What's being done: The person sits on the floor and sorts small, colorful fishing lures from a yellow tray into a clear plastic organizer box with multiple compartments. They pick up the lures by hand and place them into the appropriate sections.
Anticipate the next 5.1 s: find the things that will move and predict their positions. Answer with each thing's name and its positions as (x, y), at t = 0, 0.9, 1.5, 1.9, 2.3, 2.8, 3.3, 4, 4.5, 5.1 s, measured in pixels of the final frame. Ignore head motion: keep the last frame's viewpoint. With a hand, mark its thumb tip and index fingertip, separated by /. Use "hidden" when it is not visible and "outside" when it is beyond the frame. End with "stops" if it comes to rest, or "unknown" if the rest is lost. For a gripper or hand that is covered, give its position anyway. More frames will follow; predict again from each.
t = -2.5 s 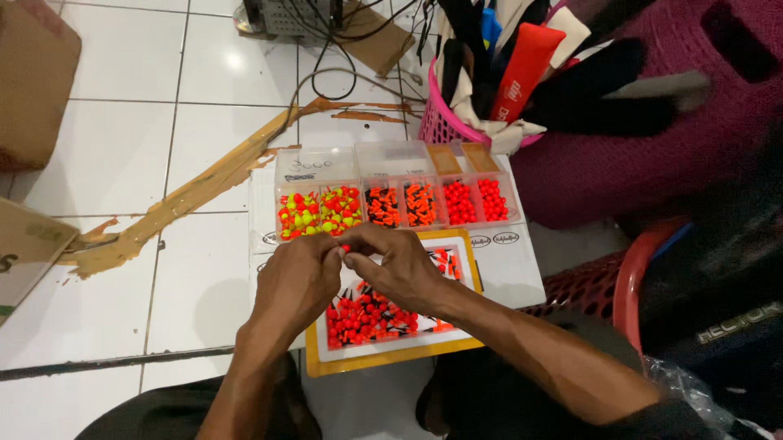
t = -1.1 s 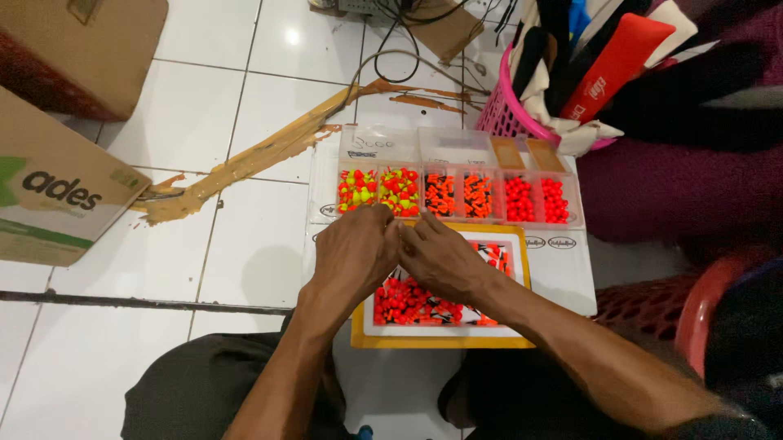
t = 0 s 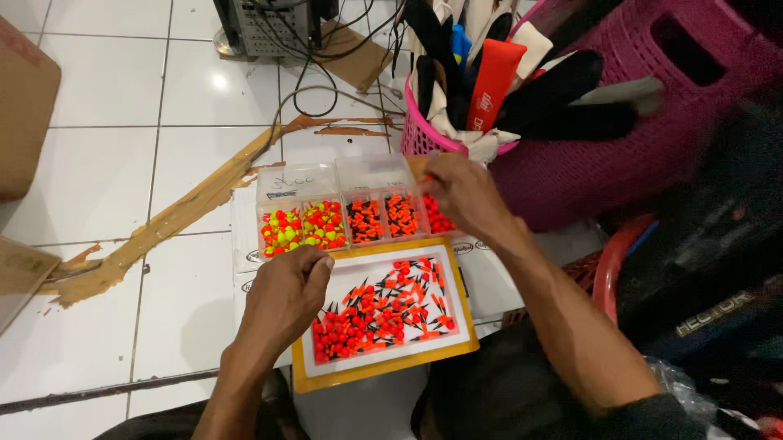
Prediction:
small red fishing float: hidden hidden hidden (395, 263) (386, 268) (373, 275) hidden hidden hidden hidden
left hand: (326, 264)/(332, 268) (331, 264)/(335, 272) (337, 274)/(340, 277) (329, 278)/(330, 274) (335, 284)/(333, 278) (366, 277)/(370, 286) (363, 267)/(370, 274) (358, 264)/(364, 268) (361, 267)/(365, 272) (370, 274)/(370, 280)
right hand: (423, 186)/(425, 174) (465, 192)/(461, 188) (430, 243)/(417, 241) (418, 273)/(408, 279) (411, 277)/(405, 279) (377, 286)/(372, 279) (477, 204)/(471, 201) (454, 223)/(448, 220) (408, 272)/(404, 263) (378, 284)/(382, 283)

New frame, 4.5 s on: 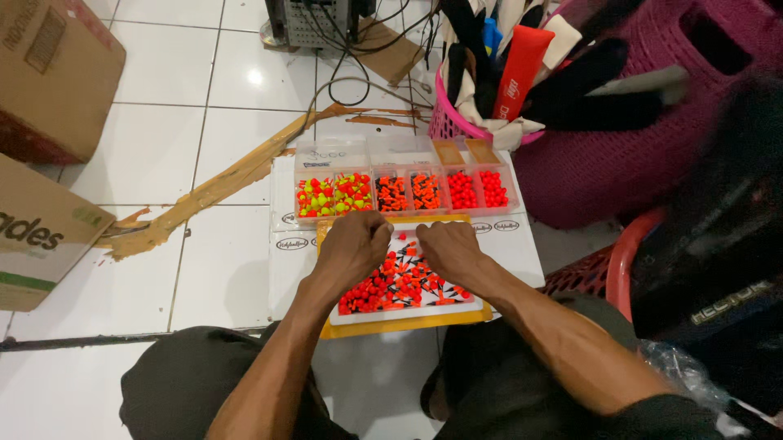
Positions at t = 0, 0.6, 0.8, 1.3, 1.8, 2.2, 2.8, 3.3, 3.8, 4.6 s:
right hand: (428, 248)/(425, 240) (401, 246)/(405, 247) (460, 207)/(459, 209) (503, 191)/(503, 193) (415, 257)/(407, 252) (404, 254)/(402, 246) (396, 252)/(393, 238) (395, 249)/(393, 245) (472, 170)/(476, 173) (468, 189)/(469, 191)

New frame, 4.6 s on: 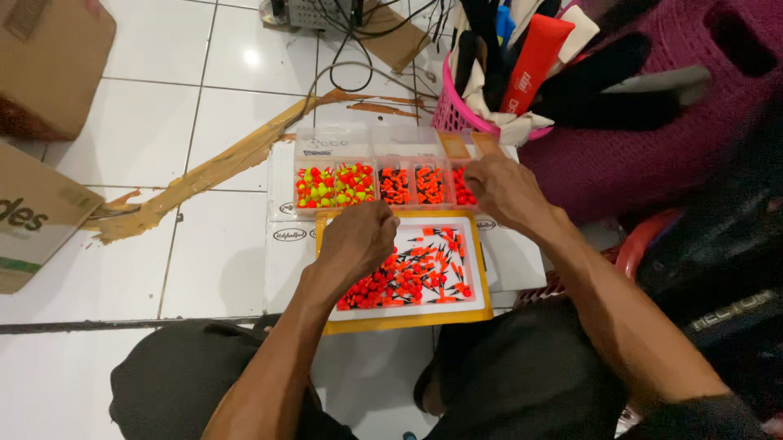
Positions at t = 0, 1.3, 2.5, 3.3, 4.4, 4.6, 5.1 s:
left hand: (395, 227)/(389, 236) (409, 232)/(407, 245) (405, 234)/(406, 240) (402, 237)/(406, 242) (403, 245)/(403, 248) (407, 250)/(407, 255) (408, 232)/(415, 234)
right hand: (473, 185)/(473, 188) (413, 241)/(408, 237) (454, 255)/(446, 253) (493, 188)/(492, 187) (450, 279)/(439, 277) (442, 276)/(437, 274) (422, 249)/(417, 244)

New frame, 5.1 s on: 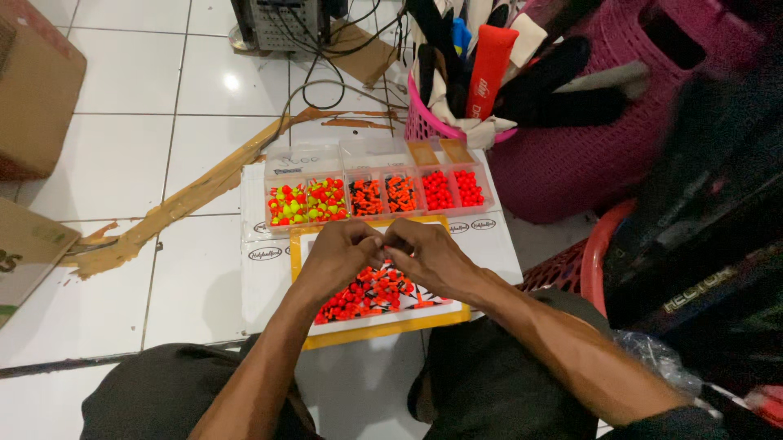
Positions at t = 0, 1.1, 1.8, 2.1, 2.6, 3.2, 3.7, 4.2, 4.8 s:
left hand: (377, 240)/(386, 241) (381, 234)/(388, 240) (382, 241)/(386, 246) (390, 249)/(399, 262) (384, 236)/(392, 240) (387, 241)/(393, 245) (383, 234)/(390, 238) (375, 237)/(381, 243) (386, 260)/(393, 267)
right hand: (392, 254)/(386, 250) (433, 272)/(433, 276) (440, 292)/(439, 292) (406, 266)/(413, 266) (425, 213)/(417, 203) (454, 188)/(447, 187) (435, 231)/(431, 231) (421, 291)/(410, 289) (400, 259)/(404, 259)

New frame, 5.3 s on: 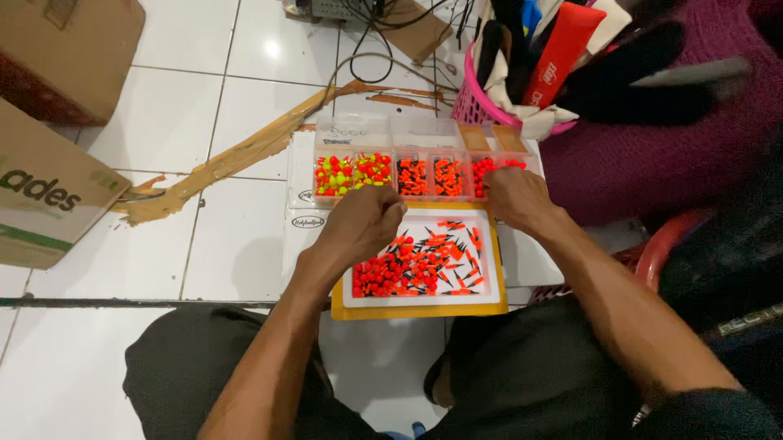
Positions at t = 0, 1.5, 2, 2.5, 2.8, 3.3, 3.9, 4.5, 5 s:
pile of red and black fishing floats: (411, 263) (393, 257) (405, 252) (411, 250) (396, 254) (394, 261) (407, 258) stops
left hand: (400, 214)/(402, 220) (374, 239)/(368, 241) (375, 239)/(371, 241) (374, 234)/(373, 237) (370, 230)/(371, 238) (372, 234)/(372, 240) (377, 232)/(373, 244) stops
right hand: (495, 193)/(493, 195) (376, 288)/(372, 290) (366, 294)/(364, 299) (384, 278)/(379, 281) (416, 295)/(413, 286) (425, 263)/(424, 251) (460, 267)/(455, 270) (471, 282)/(467, 291) (471, 290)/(461, 298)

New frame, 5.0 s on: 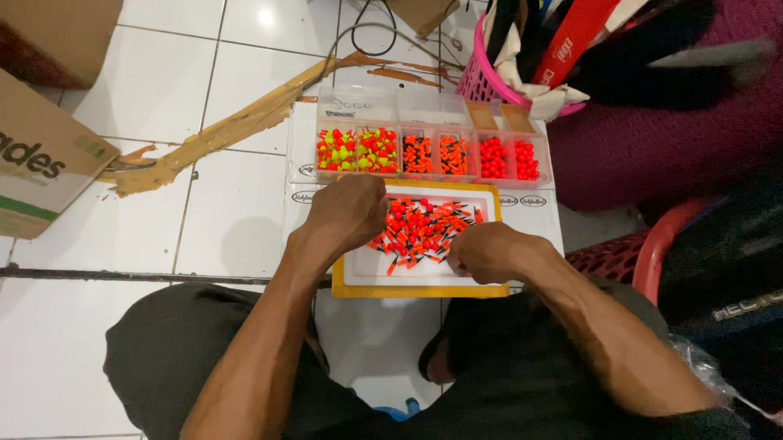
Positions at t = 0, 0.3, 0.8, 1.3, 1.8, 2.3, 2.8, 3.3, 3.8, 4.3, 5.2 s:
left hand: (384, 204)/(378, 216) (385, 206)/(378, 217) (383, 208)/(379, 216) (385, 207)/(375, 218) (385, 209)/(378, 219) (409, 229)/(416, 236) (403, 199)/(398, 212) (397, 199)/(393, 211) (393, 192)/(390, 204) (390, 201)/(394, 212) (409, 175)/(409, 191)
right hand: (474, 269)/(464, 276) (480, 253)/(475, 252) (474, 252)/(476, 258) (452, 256)/(445, 258) (448, 256)/(445, 260) (433, 229)/(434, 229) (456, 201)/(458, 202) (462, 167)/(465, 161) (399, 267)/(398, 272) (417, 224)/(414, 217) (468, 162)/(464, 161)

